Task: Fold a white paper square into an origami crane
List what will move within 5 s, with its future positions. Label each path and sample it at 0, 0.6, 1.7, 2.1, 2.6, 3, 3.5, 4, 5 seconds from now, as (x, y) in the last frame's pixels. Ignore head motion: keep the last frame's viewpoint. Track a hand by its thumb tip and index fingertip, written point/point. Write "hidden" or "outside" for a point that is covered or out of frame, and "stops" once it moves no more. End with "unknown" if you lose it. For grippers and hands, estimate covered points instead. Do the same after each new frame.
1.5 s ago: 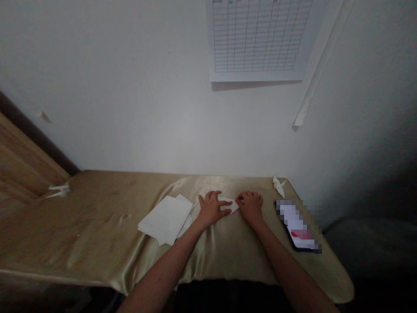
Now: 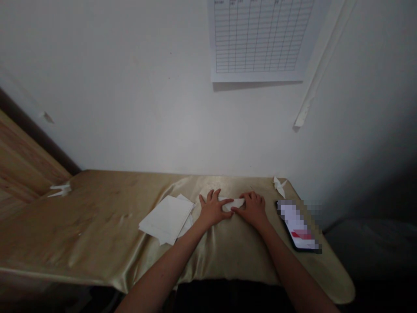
right hand: (234, 207)/(242, 198) (243, 201)/(246, 196) (250, 195)/(247, 195) (248, 198)/(246, 196) (242, 206)/(244, 197) (236, 211)/(241, 198) (237, 210)/(241, 198) (243, 204)/(241, 198) (251, 197)/(249, 197)

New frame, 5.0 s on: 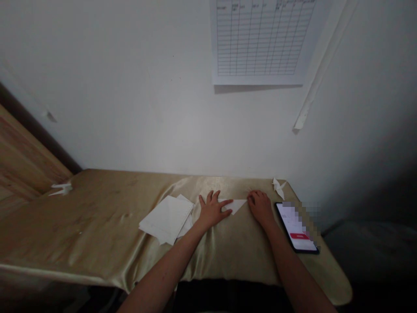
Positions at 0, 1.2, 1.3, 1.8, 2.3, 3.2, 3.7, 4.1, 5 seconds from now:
right hand: (250, 198)/(249, 198) (239, 210)/(244, 198) (237, 211)/(243, 198) (235, 213)/(241, 201) (241, 207)/(242, 200) (249, 199)/(248, 197) (241, 202)/(236, 195) (240, 201)/(238, 201) (237, 205)/(235, 204)

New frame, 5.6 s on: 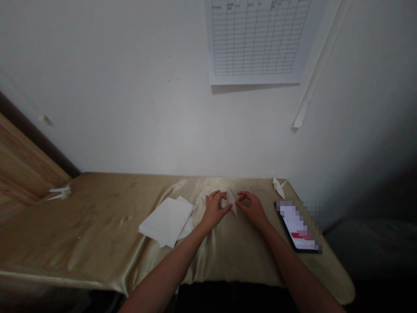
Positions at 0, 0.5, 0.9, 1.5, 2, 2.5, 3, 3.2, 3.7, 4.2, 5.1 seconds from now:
left hand: (230, 206)/(227, 199) (229, 208)/(231, 196) (225, 208)/(230, 200) (222, 208)/(229, 204) (228, 211)/(230, 206) (232, 216)/(233, 203) stops
right hand: (237, 202)/(238, 195) (242, 201)/(238, 193) (244, 204)/(235, 194) (241, 210)/(232, 204) (238, 211)/(232, 205) (240, 207)/(235, 204) (239, 208)/(234, 201) (238, 208)/(233, 198) (240, 209)/(240, 205) (242, 209)/(246, 211) (236, 207)/(234, 199)

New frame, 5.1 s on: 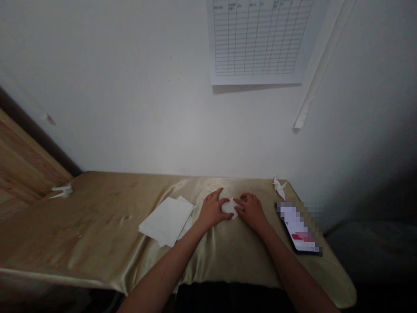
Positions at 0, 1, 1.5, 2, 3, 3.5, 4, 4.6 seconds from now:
left hand: (231, 216)/(230, 201) (229, 212)/(231, 201) (230, 211)/(231, 201) (228, 214)/(225, 207) (228, 214)/(228, 205) (234, 222)/(232, 207) (229, 217)/(230, 211) (229, 215)/(231, 211)
right hand: (237, 208)/(234, 199) (237, 207)/(234, 199) (237, 207)/(235, 199) (240, 209)/(243, 208) (240, 209)/(242, 204) (243, 206)/(241, 207) stops

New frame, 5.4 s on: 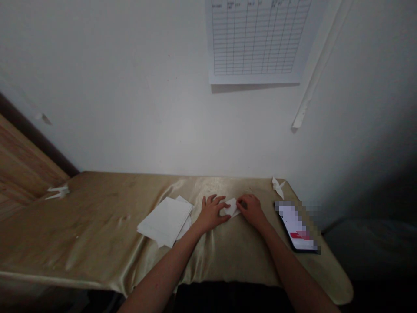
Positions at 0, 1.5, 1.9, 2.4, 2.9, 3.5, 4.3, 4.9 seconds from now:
right hand: (238, 203)/(238, 204) (236, 202)/(237, 203) (236, 202)/(237, 202) (236, 202)/(238, 202) (238, 201)/(237, 201) (239, 201)/(239, 201) (237, 208)/(238, 202) (235, 213)/(238, 202)

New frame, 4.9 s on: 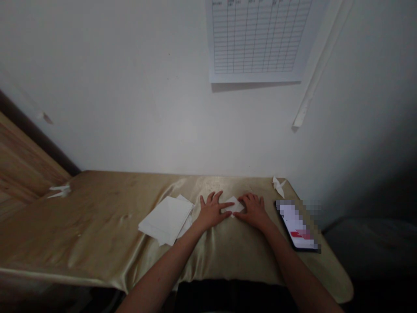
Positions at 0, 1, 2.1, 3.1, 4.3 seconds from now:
right hand: (235, 212)/(238, 201) (234, 214)/(239, 201) (240, 202)/(239, 201) (234, 217)/(239, 201) (241, 200)/(240, 201)

